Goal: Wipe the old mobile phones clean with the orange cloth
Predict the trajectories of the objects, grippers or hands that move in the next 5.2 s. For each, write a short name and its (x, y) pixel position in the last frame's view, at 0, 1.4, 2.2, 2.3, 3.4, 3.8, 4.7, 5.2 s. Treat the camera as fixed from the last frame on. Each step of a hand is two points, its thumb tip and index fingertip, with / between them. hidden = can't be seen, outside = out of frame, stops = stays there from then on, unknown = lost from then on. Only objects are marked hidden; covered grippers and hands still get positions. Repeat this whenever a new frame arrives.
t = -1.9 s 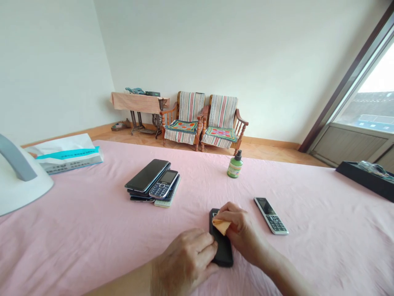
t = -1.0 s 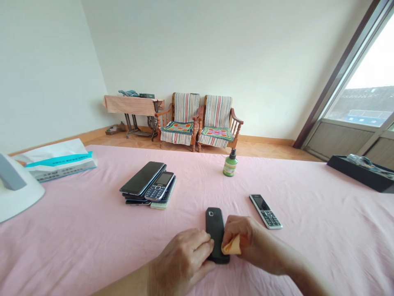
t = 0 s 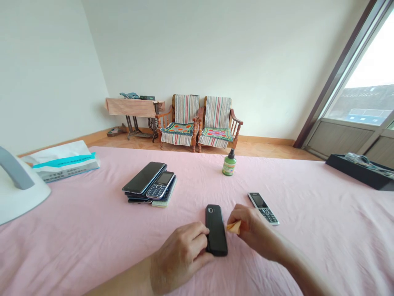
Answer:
orange cloth: (234, 227) (243, 231) (243, 234) (243, 234) (243, 248) (249, 245) (273, 213) (264, 208)
black touchscreen phone: (215, 230) (206, 222) (196, 226) (196, 226) (220, 220) stops
white-edged keypad phone: (263, 208) (263, 208) (263, 208) (263, 208) (263, 208) (263, 208) (263, 206) (254, 204)
left hand: (211, 255)/(207, 255) (211, 215)/(208, 211) (197, 225)/(196, 209) (196, 239)/(197, 203) (219, 247)/(224, 193) (217, 239)/(219, 205) (218, 250)/(220, 195) (217, 248)/(220, 194)
right hand: (240, 230)/(229, 235) (252, 236)/(239, 235) (252, 240)/(238, 237) (251, 240)/(238, 238) (250, 252)/(238, 252) (246, 245)/(241, 250) (267, 211)/(267, 218) (259, 205)/(259, 212)

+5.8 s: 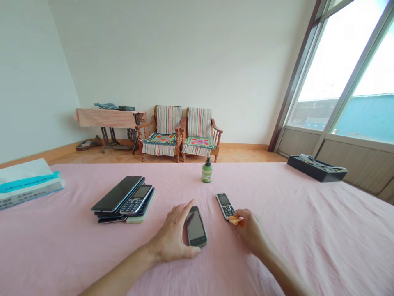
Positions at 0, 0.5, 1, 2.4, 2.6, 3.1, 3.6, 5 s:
orange cloth: (236, 220) (241, 222) (244, 222) (244, 218) (243, 219) (240, 225) (214, 228) (209, 231)
black touchscreen phone: (196, 226) (196, 223) (225, 203) (232, 200) stops
right hand: (235, 221)/(233, 225) (241, 225)/(238, 229) (244, 222)/(243, 229) (242, 218)/(240, 224) (242, 219)/(239, 224) (240, 228)/(238, 231) (219, 231)/(213, 234) (213, 235)/(208, 238)

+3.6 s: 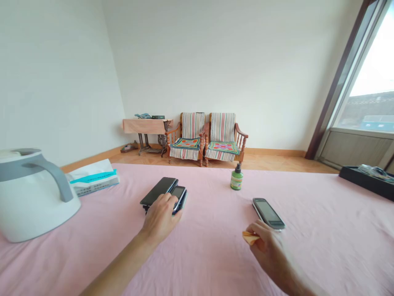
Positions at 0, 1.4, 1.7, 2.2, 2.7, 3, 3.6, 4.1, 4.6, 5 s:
orange cloth: (250, 238) (244, 240) (245, 238) (247, 238) (244, 238) (230, 242) (235, 235) (230, 228) (227, 230) (228, 233)
dark blue keypad phone: (175, 198) (178, 198) (206, 219) (215, 234) (222, 239) (222, 239) (227, 240) stops
left hand: (179, 210)/(178, 207) (180, 203)/(175, 198) (202, 226)/(202, 213) (214, 257)/(213, 227) (216, 264)/(224, 241) (221, 264)/(228, 256) (223, 268)/(230, 258) (227, 264)/(229, 266) stops
right hand: (256, 242)/(250, 243) (248, 244)/(244, 247) (249, 243)/(244, 244) (250, 243)/(245, 244) (249, 244)/(238, 242) (236, 244)/(226, 246) (238, 238)/(230, 241) (236, 231)/(228, 235) (234, 232)/(224, 236) (233, 235)/(223, 238)

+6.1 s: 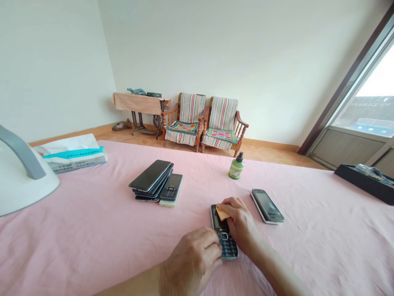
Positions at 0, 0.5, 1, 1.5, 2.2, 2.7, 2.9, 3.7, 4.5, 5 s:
orange cloth: (223, 214) (214, 215) (219, 215) (225, 213) (226, 211) (223, 212) (224, 212) (236, 231) (240, 236) (235, 231)
right hand: (229, 216)/(213, 212) (224, 216)/(209, 212) (230, 221)/(214, 214) (233, 219)/(218, 212) (232, 213)/(220, 212) (231, 212)/(219, 211) (231, 213)/(219, 212) (237, 228)/(231, 236) (240, 235)/(235, 243) (237, 232)/(230, 241)

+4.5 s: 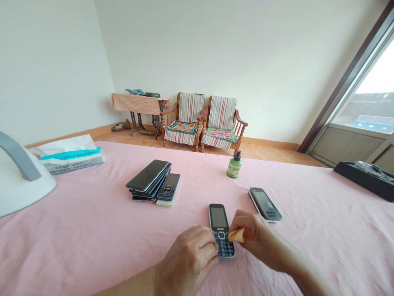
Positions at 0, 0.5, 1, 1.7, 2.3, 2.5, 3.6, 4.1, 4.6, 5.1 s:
orange cloth: (237, 235) (232, 230) (224, 230) (230, 234) (228, 236) (234, 245) (227, 244) (225, 251) (221, 252) (225, 253)
left hand: (221, 256)/(224, 257) (220, 256)/(224, 256) (220, 255)/(223, 258) (214, 264)/(220, 228) (225, 268)/(219, 220) (225, 269)/(217, 220) (224, 270)/(218, 221) (223, 269)/(218, 222) stops
right hand: (237, 234)/(231, 242) (234, 231)/(226, 241) (229, 230)/(220, 239) (233, 234)/(226, 242) (238, 240)/(223, 243) (236, 243)/(224, 249) (238, 248)/(220, 247) (233, 249)/(218, 253) (231, 249)/(217, 254) (232, 251)/(217, 257)

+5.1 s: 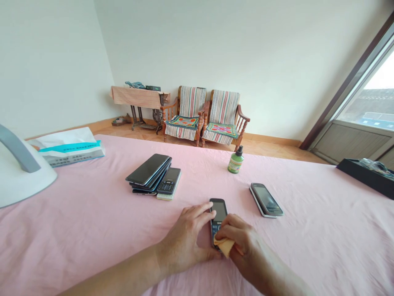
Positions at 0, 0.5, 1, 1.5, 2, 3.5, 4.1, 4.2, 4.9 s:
orange cloth: (225, 246) (241, 242) (233, 234) (235, 237) (241, 244) (236, 244) (221, 247) (220, 247) (237, 248)
right hand: (232, 245)/(217, 250) (239, 240)/(230, 246) (238, 234)/(227, 239) (238, 236)/(228, 241) (238, 239)/(232, 248) (237, 242)/(226, 251) (231, 246)/(216, 252) (230, 247)/(215, 253) (236, 246)/(226, 255)

